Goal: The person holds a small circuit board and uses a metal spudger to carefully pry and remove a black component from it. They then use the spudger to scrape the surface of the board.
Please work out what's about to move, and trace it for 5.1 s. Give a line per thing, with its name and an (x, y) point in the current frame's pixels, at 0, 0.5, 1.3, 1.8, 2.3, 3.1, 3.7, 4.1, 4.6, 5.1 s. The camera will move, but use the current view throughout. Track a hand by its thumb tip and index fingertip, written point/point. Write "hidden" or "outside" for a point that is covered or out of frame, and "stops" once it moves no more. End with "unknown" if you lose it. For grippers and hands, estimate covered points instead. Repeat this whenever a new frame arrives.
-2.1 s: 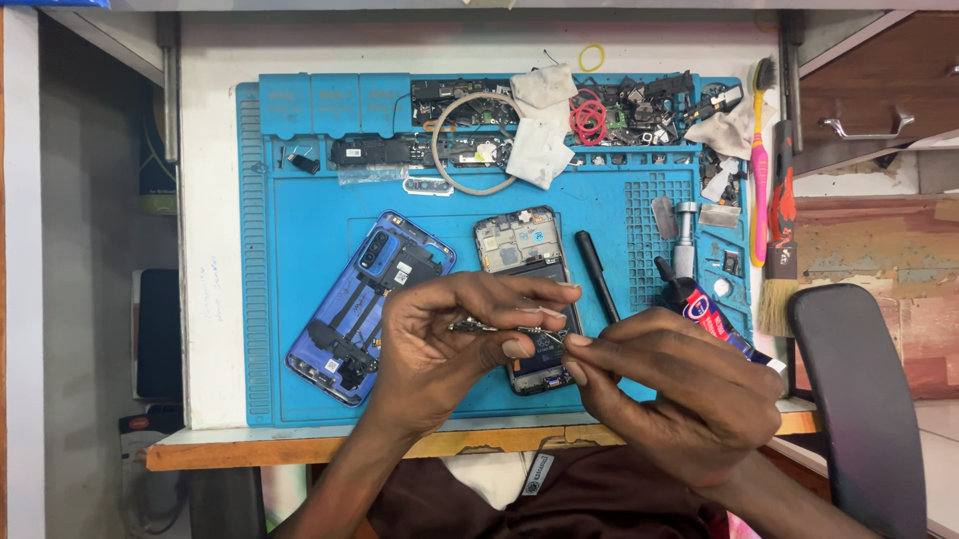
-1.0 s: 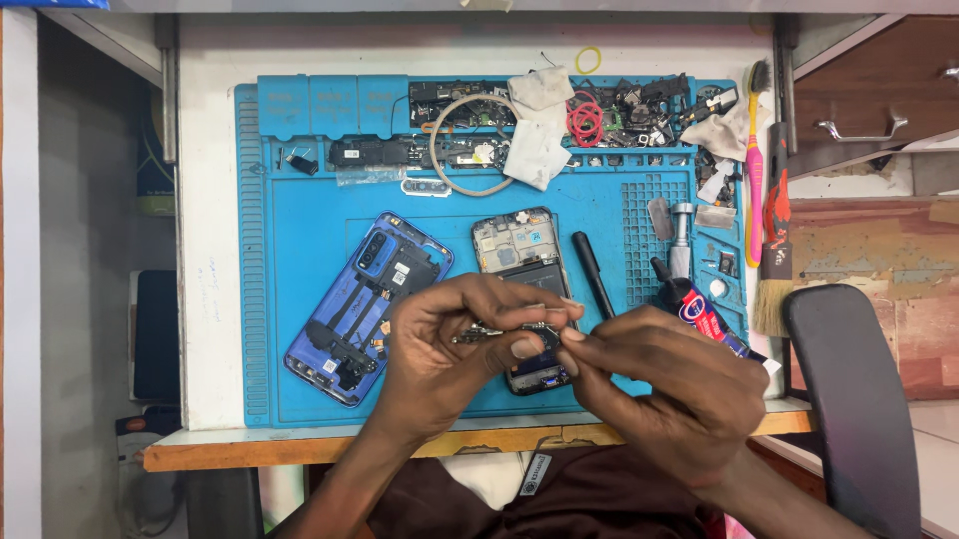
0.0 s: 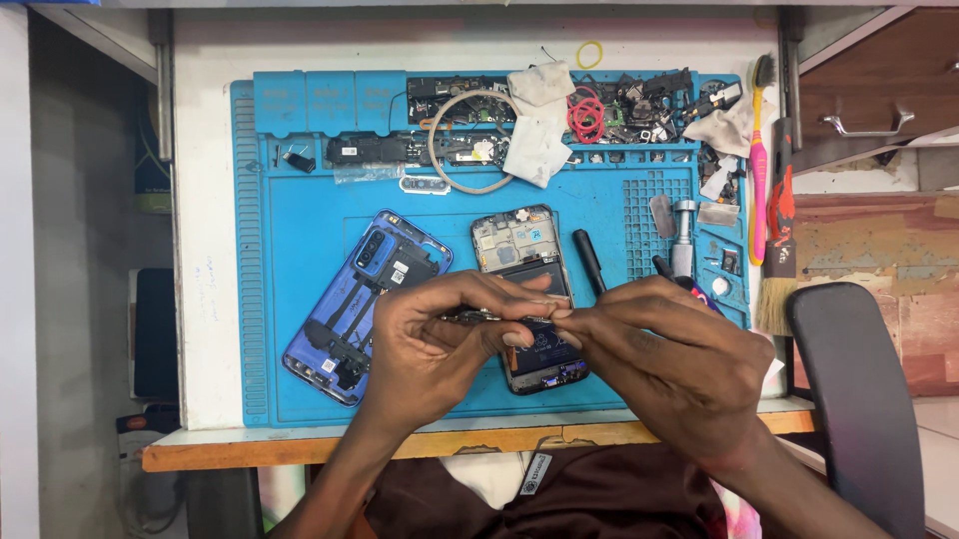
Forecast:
thin metal spudger: (545, 319) (550, 320) (543, 322) (542, 323) (545, 318) (555, 301) (553, 301) (547, 305) (540, 317) (538, 321)
left hand: (524, 331)/(521, 319) (527, 325)/(513, 318) (514, 317)/(521, 309) (513, 320)/(517, 314) (521, 323)/(529, 306) (539, 323)/(530, 245) (533, 316)/(537, 245) (547, 321)/(536, 222) (475, 273)/(494, 284) (512, 288)/(495, 262)
right hand: (571, 339)/(577, 308) (568, 335)/(576, 306) (574, 337)/(566, 304) (575, 336)/(565, 306) (570, 331)/(570, 305) (575, 316)/(576, 289) (569, 318)/(568, 288) (565, 320)/(559, 295) (558, 334)/(554, 312) (560, 337)/(545, 316)

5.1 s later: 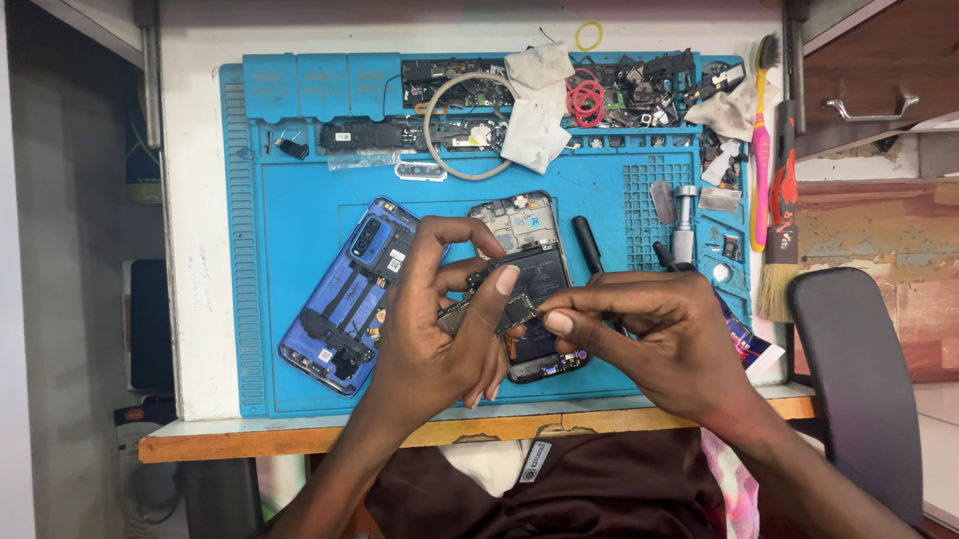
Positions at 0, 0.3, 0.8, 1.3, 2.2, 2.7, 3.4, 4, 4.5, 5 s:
small phone circuit board: (487, 310) (488, 310) (501, 295) (512, 296) (519, 291) (517, 285) (516, 289) (518, 286) (516, 281) (518, 277)
thin metal spudger: (536, 310) (536, 310) (540, 294) (539, 292) hidden hidden hidden hidden hidden (543, 286)
left hand: (511, 276)/(492, 251) (507, 272)/(498, 252) (502, 267)/(512, 234) (527, 280)/(539, 218) (534, 297)/(525, 262) (528, 292)/(514, 256) (528, 298)/(526, 256) (533, 300)/(530, 253) (532, 298)/(528, 248) (535, 294)/(532, 235)
right hand: (559, 326)/(544, 305) (561, 324)/(545, 302) (557, 306)/(555, 281) (551, 319)/(552, 293) (556, 330)/(551, 302) (557, 321)/(555, 287) (568, 319)/(549, 279) (560, 328)/(550, 291) (555, 329)/(545, 296) (559, 321)/(557, 288)

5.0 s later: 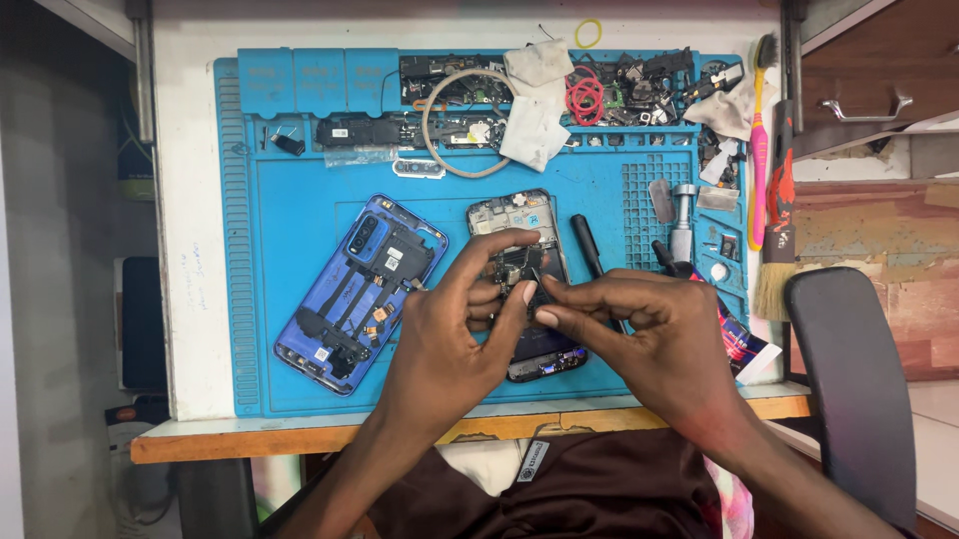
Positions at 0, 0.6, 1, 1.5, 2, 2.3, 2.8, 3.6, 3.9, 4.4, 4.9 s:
left hand: (533, 292)/(530, 234) (534, 290)/(529, 236) (517, 277)/(515, 224) (530, 289)/(518, 235) (537, 290)/(535, 230) (535, 291)/(534, 234) (534, 287)/(543, 242) (537, 292)/(540, 235) (542, 299)/(537, 237) (537, 290)/(542, 240) (537, 286)/(548, 239)
right hand: (557, 320)/(555, 287) (555, 317)/(557, 279) (564, 298)/(560, 270) (571, 290)/(561, 269) (569, 292)/(556, 282) (571, 291)/(556, 278) (564, 298)/(557, 272) (569, 290)/(558, 272) (571, 293)/(556, 279) (565, 295)/(548, 274) (564, 298)/(557, 272)

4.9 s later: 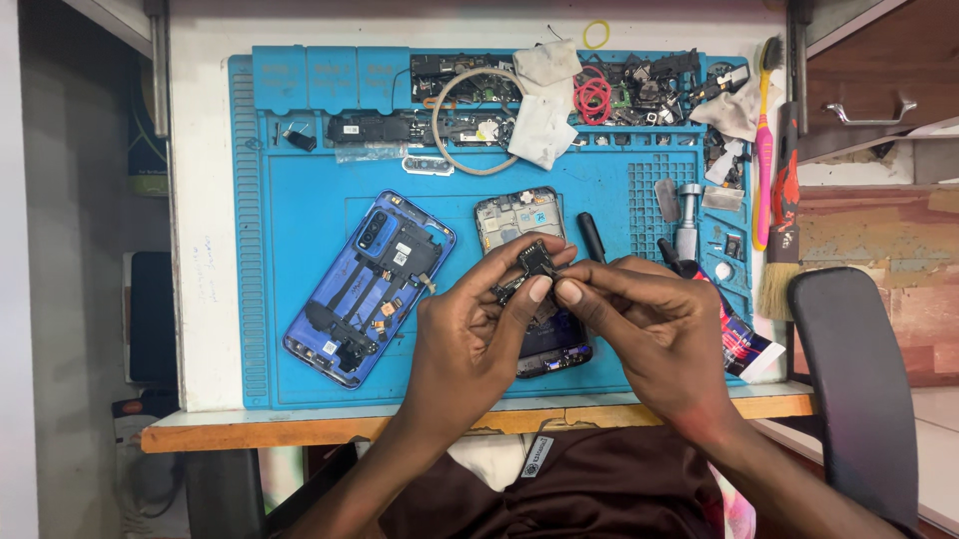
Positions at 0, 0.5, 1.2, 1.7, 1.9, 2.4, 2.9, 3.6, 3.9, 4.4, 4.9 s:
small phone circuit board: (529, 271) (529, 281) (523, 296) (517, 290) (511, 297) (525, 291) (525, 291) (526, 291) (522, 287) (517, 290) (495, 294)
thin metal spudger: (556, 275) (560, 267) (555, 278) (555, 289) (591, 268) (563, 266) (559, 270) (554, 277) (552, 280) (561, 284) (572, 271)
left hand: (543, 284)/(553, 237) (543, 292)/(546, 232) (535, 288)/(543, 259) (526, 280)/(542, 274) (543, 292)/(534, 264) (541, 295)/(536, 216) (540, 293)/(540, 219) (536, 295)/(550, 243) (536, 292)/(544, 235) (537, 301)/(556, 244) (534, 295)/(541, 233)
right hand: (568, 297)/(561, 271) (581, 290)/(567, 271) (576, 299)/(565, 280) (580, 308)/(571, 287) (615, 284)/(602, 263) (590, 286)/(584, 255) (583, 291)/(572, 264) (577, 300)/(566, 273) (571, 300)/(565, 271) (577, 297)/(585, 269) (598, 281)/(602, 257)

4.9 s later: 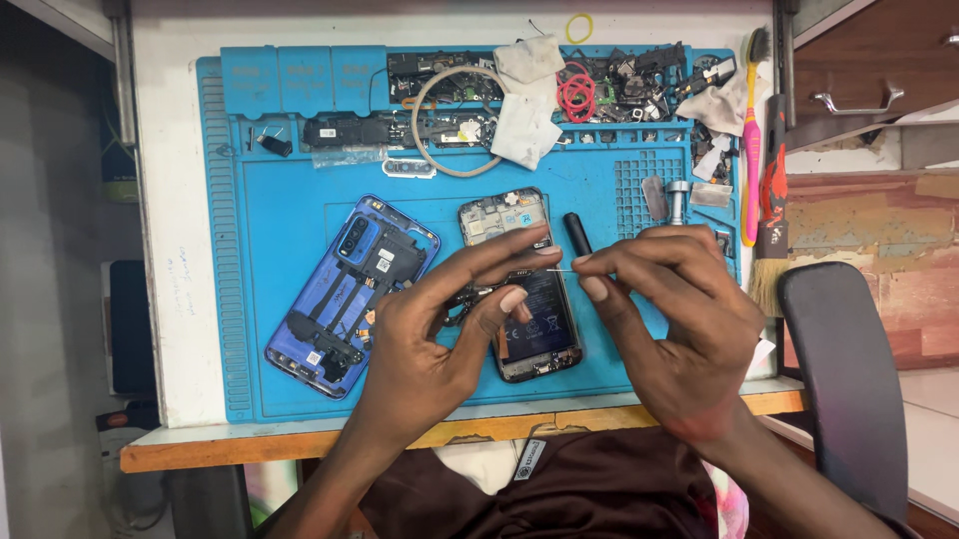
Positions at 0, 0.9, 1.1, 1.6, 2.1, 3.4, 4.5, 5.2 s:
small phone circuit board: (482, 296) (480, 299) (481, 298) (476, 296) (470, 295) (466, 307) stops
thin metal spudger: (560, 271) (543, 276) (541, 275) (538, 280) (529, 293) (522, 311) stops
left hand: (522, 297)/(527, 233) (529, 305)/(523, 250) (532, 303)/(526, 225) (527, 298)/(520, 215) (508, 279)/(517, 223) (500, 279)/(511, 240) stops
right hand: (587, 280)/(590, 256) (566, 291)/(567, 265) (564, 292)/(561, 264) (560, 300)/(552, 268) (553, 311)/(543, 280) (545, 334)/(538, 307) (541, 327)/(527, 306) (543, 319)/(529, 304)

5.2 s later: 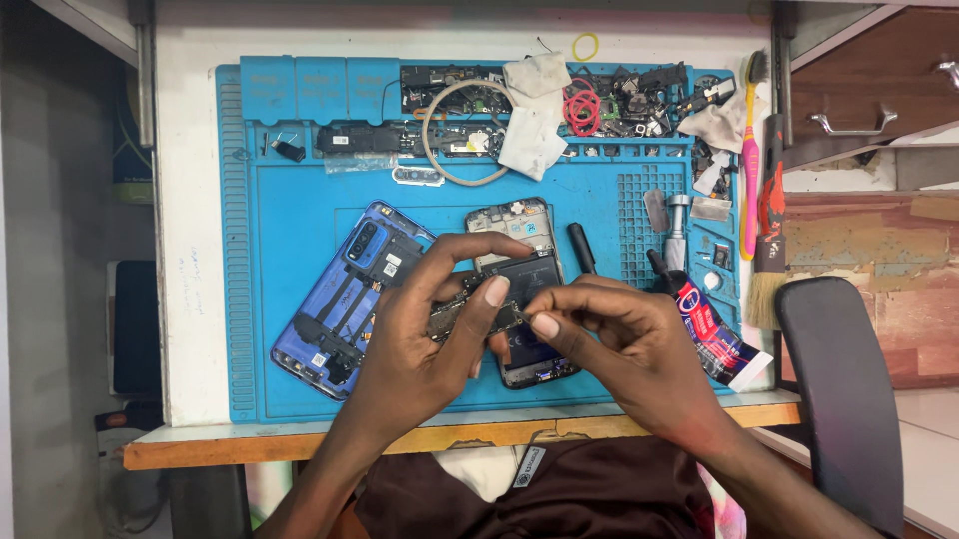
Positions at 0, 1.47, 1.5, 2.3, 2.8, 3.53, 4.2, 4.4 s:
small phone circuit board: (469, 310) (476, 307) (476, 307) (482, 317) (497, 324) (496, 325) (495, 326) (486, 326)
thin metal spudger: (520, 313) (533, 300) (533, 300) (534, 309) stops
left hand: (500, 289)/(513, 255) (512, 324)/(520, 241) (512, 325)/(521, 241) (515, 333)/(533, 258) (521, 336)/(543, 269) (541, 355)/(568, 291) (531, 341)/(535, 260) (529, 339)/(531, 255)
right hand: (544, 328)/(531, 313) (553, 317)/(548, 292) (553, 317)/(548, 293) (553, 323)/(551, 300) (556, 324)/(545, 298) (574, 334)/(560, 316) (558, 322)/(564, 301) (556, 328)/(559, 303)

